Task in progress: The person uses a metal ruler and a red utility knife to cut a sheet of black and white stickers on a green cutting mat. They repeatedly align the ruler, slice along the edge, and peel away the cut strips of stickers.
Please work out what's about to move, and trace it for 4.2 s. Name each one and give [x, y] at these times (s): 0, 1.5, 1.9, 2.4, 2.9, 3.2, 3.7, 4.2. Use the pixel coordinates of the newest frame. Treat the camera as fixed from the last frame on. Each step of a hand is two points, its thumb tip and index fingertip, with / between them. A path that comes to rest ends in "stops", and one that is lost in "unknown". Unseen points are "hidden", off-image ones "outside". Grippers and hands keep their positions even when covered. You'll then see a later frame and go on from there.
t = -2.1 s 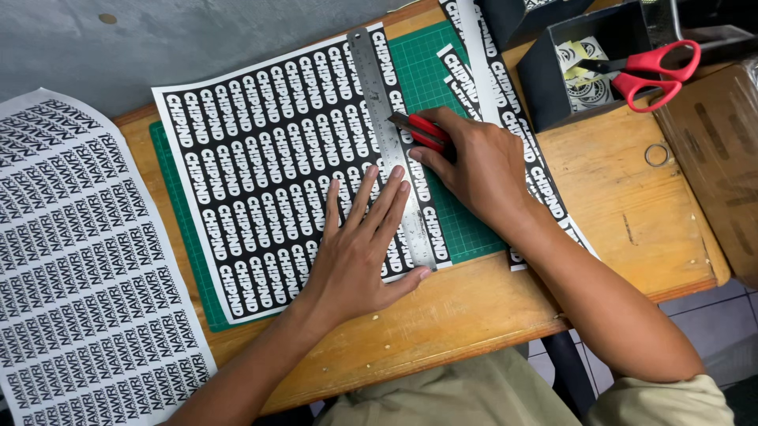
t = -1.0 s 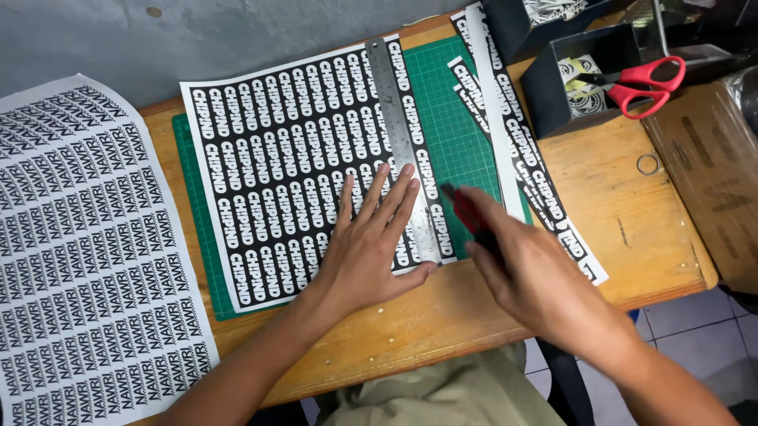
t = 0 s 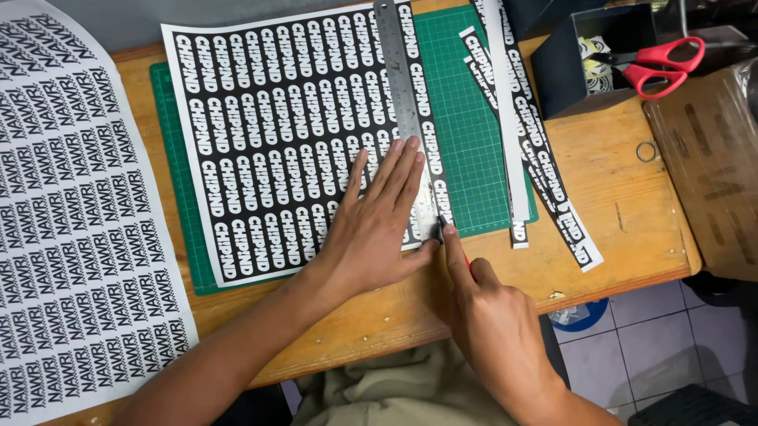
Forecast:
metal ruler: [409, 122] [389, 131] [389, 134] [394, 134] [392, 130] [391, 146] [390, 146] [392, 140]
red utility knife: [456, 251] [486, 90] [497, 109] stops
black CHPND sticker sheet: [306, 144] [306, 144] [306, 144] [318, 143] [321, 141] [322, 144] [315, 146] [314, 144]
left hand: [436, 240]/[424, 153] [420, 246]/[398, 157] [390, 234]/[397, 165] [404, 97]/[400, 41] [407, 94]/[387, 11] [409, 99]/[389, 4] [409, 92]/[390, 2] [414, 148]/[392, 59]
right hand: [461, 289]/[453, 230] [476, 127]/[488, 100] [437, 57]/[432, 10] [404, 36]/outside [411, 15]/[410, 19] [413, 8]/[412, 15] [422, 4]/[418, 15] [423, 102]/[426, 71]

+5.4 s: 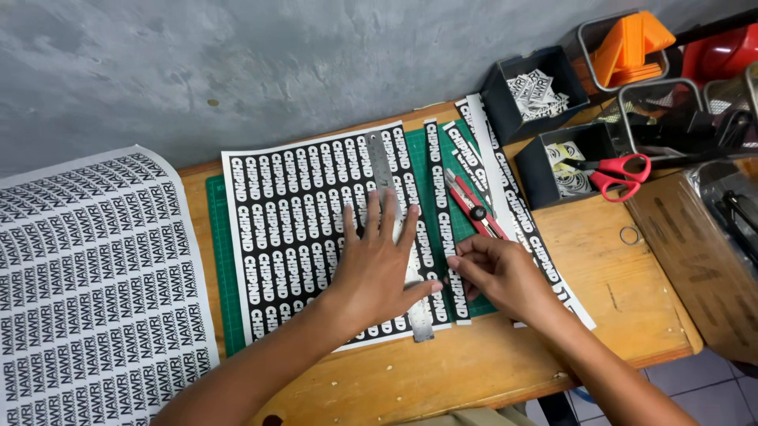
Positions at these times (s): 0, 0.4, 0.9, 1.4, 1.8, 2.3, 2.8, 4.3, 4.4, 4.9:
metal ruler: [400, 237] [398, 237] [398, 237] [395, 236] [410, 241] [414, 239] [408, 242] [419, 243] stops
red utility knife: [474, 207] [474, 207] [474, 207] [474, 207] [461, 199] [454, 182] [459, 180] [426, 196] stops
black CHPND sticker sheet: [332, 237] [329, 237] [329, 237] [327, 236] [342, 245] [345, 246] [339, 248] [348, 251] stops
narrow CHPND sticker strip: [447, 222] [418, 211] [417, 211] [507, 208] [497, 185] [461, 206] [496, 197] stops
left hand: [443, 286]/[414, 209] [418, 208]/[415, 218] [414, 208]/[415, 216] [392, 245]/[388, 185] [407, 248]/[390, 190] [418, 256]/[392, 188] [411, 259]/[389, 191] [422, 228]/[396, 152] stops
right hand: [455, 264]/[452, 261] [418, 272]/[415, 274] [420, 263]/[416, 266] [531, 216]/[537, 201] [471, 228]/[479, 196] [452, 194]/[447, 178] [461, 203]/[467, 180] [428, 224]/[435, 200] stops

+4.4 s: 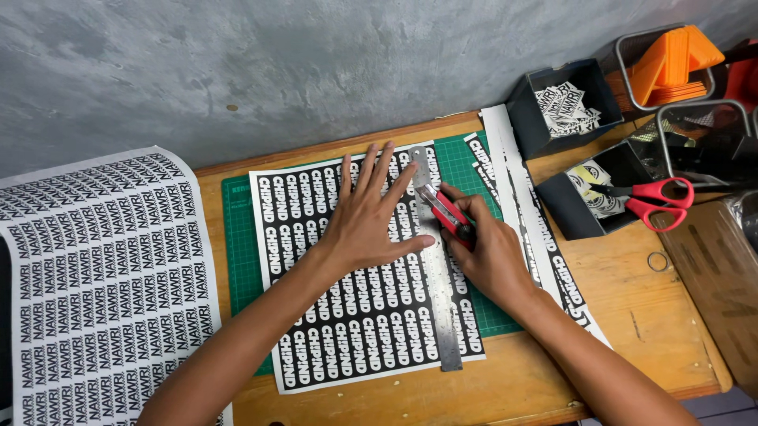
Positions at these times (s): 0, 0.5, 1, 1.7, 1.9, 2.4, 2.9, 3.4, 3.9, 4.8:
metal ruler: [435, 259] [434, 258] [434, 258] [434, 257] [435, 258] [434, 249] stops
left hand: [439, 243]/[416, 162] [437, 243]/[417, 163] [436, 241]/[418, 162] [437, 242]/[417, 163] [439, 240]/[420, 164] [439, 246]/[420, 178] [441, 250]/[422, 177] [442, 249]/[422, 179] [442, 251]/[421, 180] [446, 263]/[421, 181]

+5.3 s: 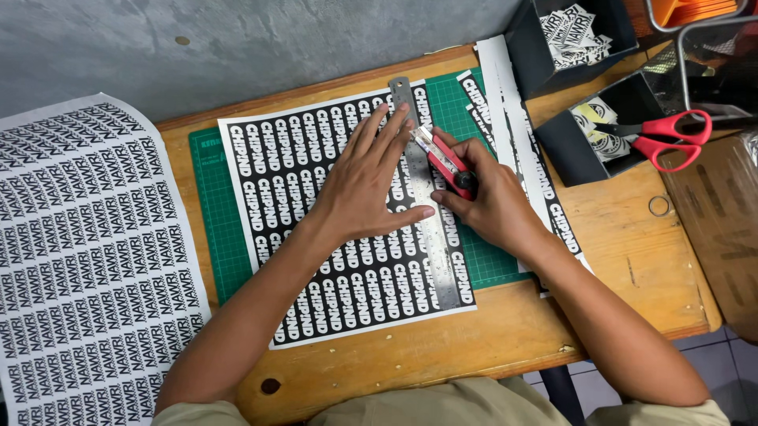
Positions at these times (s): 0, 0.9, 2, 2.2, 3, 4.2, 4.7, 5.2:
red utility knife: [445, 162] [443, 162] [443, 164] [443, 164] [443, 162] [444, 163] [443, 161] [461, 129]
right hand: [436, 196]/[453, 167] [433, 200]/[448, 166] [431, 200]/[446, 167] [432, 200]/[447, 167] [441, 196]/[453, 167] [442, 196]/[452, 167] [440, 197]/[452, 166] [451, 157]/[459, 115]

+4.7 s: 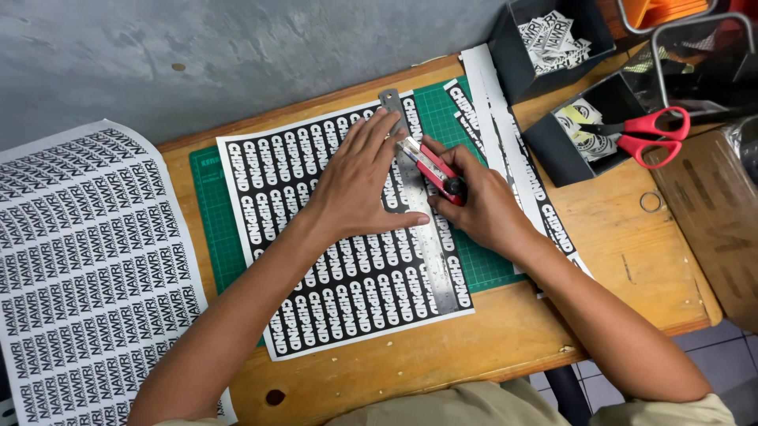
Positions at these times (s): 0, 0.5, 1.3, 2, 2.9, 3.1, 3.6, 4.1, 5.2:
red utility knife: [434, 169] [449, 138] [419, 117] [415, 116] [418, 119] [419, 119] [412, 119] [413, 123] [419, 125]
right hand: [433, 204]/[443, 173] [442, 165]/[447, 124] [428, 138]/[417, 93] [427, 136]/[414, 97] [431, 139]/[417, 104] [430, 140]/[419, 103] [421, 139]/[412, 98] [425, 146]/[416, 100] [431, 143]/[420, 109]

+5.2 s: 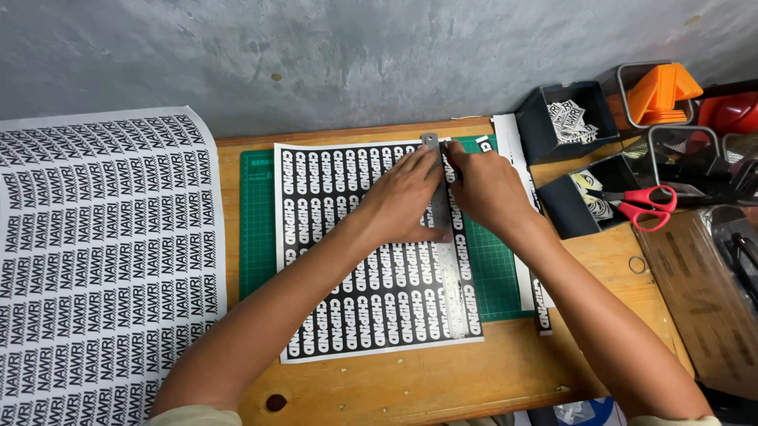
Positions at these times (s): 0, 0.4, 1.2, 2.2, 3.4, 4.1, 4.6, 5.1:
red utility knife: [452, 167] [454, 185] [461, 221] [464, 252] [468, 294] [472, 319] [472, 325] [472, 334]
left hand: [454, 241]/[440, 171] [453, 244]/[440, 174] [450, 237]/[444, 202] [447, 253]/[443, 224] [448, 281]/[444, 262] [451, 288]/[449, 288] [449, 308]/[451, 294] [432, 297]/[445, 292]
right hand: [460, 183]/[454, 154] [467, 199]/[458, 173] [469, 239]/[461, 201] [479, 273]/[467, 230] [481, 322]/[473, 274] [489, 355]/[478, 300] [490, 367]/[480, 309] [497, 383]/[483, 323]

